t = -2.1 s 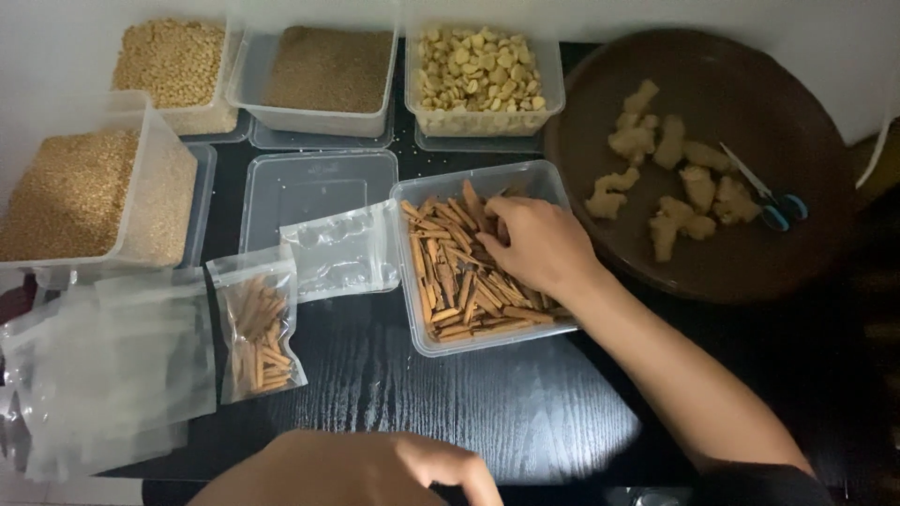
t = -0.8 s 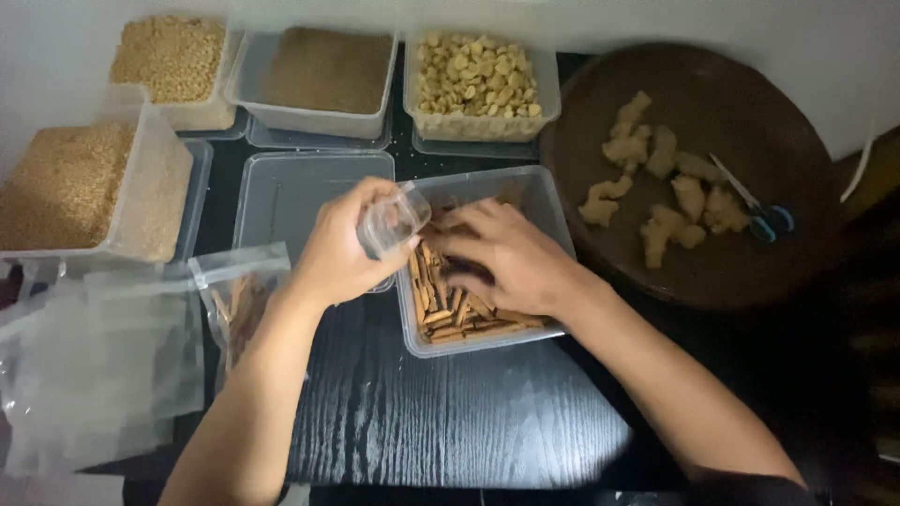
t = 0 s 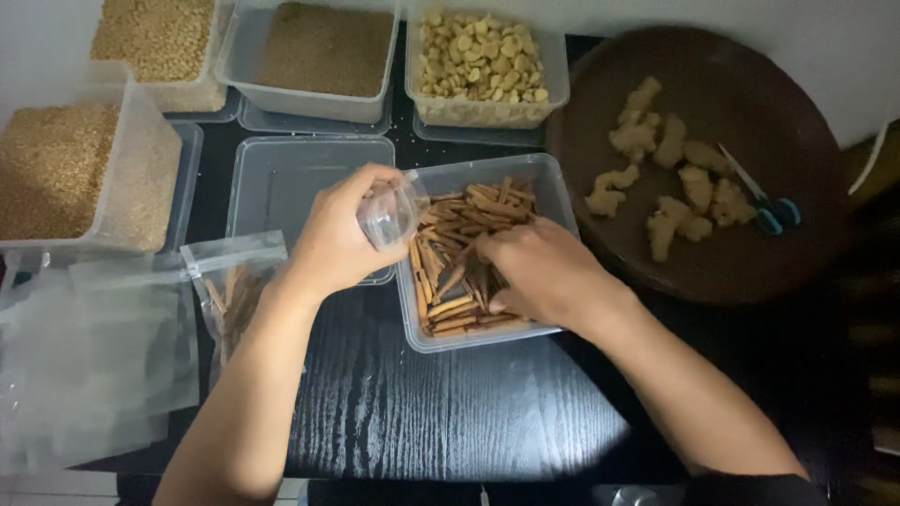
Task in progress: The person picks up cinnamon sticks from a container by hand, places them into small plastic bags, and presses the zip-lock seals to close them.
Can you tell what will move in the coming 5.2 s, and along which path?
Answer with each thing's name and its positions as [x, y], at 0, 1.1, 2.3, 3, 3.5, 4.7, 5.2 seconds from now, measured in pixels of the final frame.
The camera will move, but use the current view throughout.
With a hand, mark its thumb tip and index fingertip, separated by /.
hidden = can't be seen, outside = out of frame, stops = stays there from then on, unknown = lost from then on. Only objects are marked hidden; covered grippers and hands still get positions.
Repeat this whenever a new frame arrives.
cinnamon stick: hidden hidden [452, 226] [457, 190] [403, 205] hidden hidden
left hand: [412, 241]/[405, 184] [415, 240]/[409, 180] [414, 243]/[406, 184] [423, 252]/[411, 207] [427, 253]/[413, 200] [423, 238]/[412, 195] [422, 235]/[411, 191]
right hand: [494, 305]/[483, 254] [488, 282]/[477, 238] [468, 225]/[471, 222] [485, 185]/[490, 166] [433, 191]/[423, 182] [445, 183]/[425, 176] [479, 268]/[475, 207]

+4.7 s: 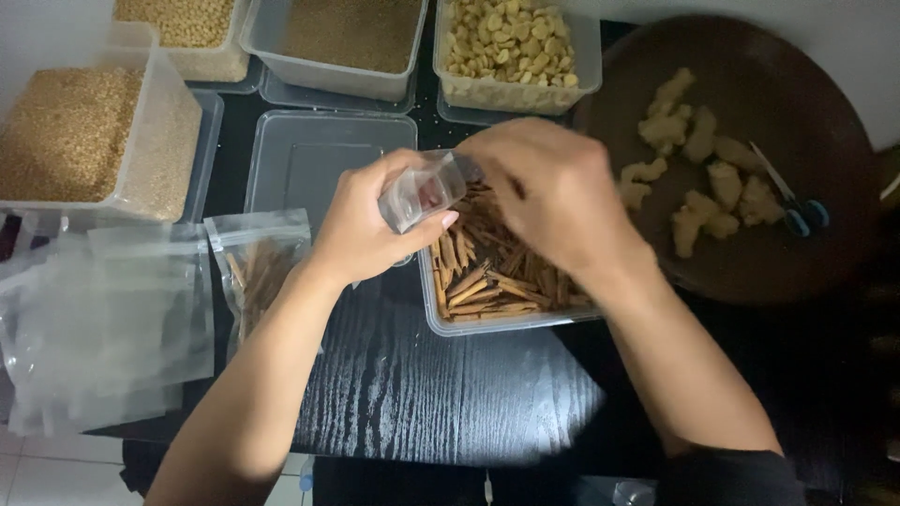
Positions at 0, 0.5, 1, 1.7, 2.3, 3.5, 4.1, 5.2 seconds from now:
right hand: [480, 163]/[460, 155] [503, 254]/[501, 192] [515, 223]/[505, 201] [483, 275]/[474, 238] [480, 280]/[475, 264] [510, 227]/[509, 200] [507, 212]/[506, 193] [534, 225]/[543, 224]

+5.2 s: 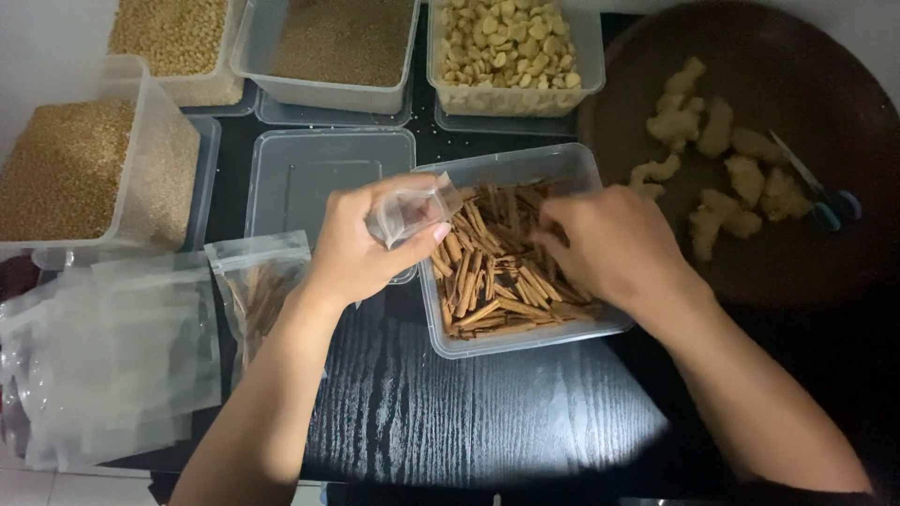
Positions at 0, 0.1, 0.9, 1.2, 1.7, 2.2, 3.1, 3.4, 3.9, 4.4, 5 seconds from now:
right hand: [536, 236]/[546, 234] [543, 255]/[563, 259] [510, 222]/[508, 205] [518, 206]/[510, 180] [543, 255]/[516, 226] [501, 235]/[514, 231] [509, 222]/[506, 201] [513, 270]/[506, 257] [516, 253]/[510, 243] [512, 212]/[504, 200] [523, 191]/[519, 180]

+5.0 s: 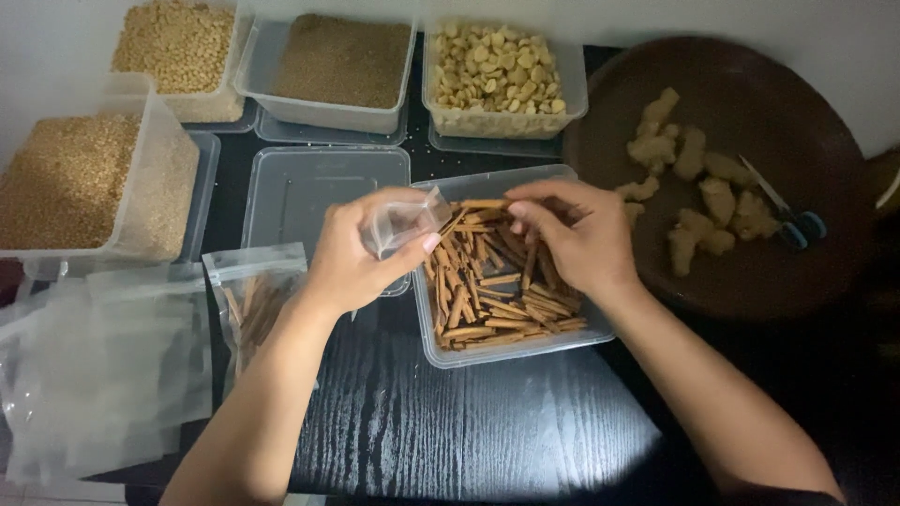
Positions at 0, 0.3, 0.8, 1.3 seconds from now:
small clear zip-lock bag: [405, 224] [402, 221] [385, 221] [386, 221]
cinnamon stick: [487, 204] [489, 183] [412, 204] hidden
left hand: [438, 241]/[432, 202] [431, 236]/[426, 202] [423, 233]/[422, 199] [420, 230]/[428, 205]
right hand: [512, 206]/[508, 195] [522, 188]/[524, 172] [451, 173]/[432, 188] [430, 188]/[409, 197]

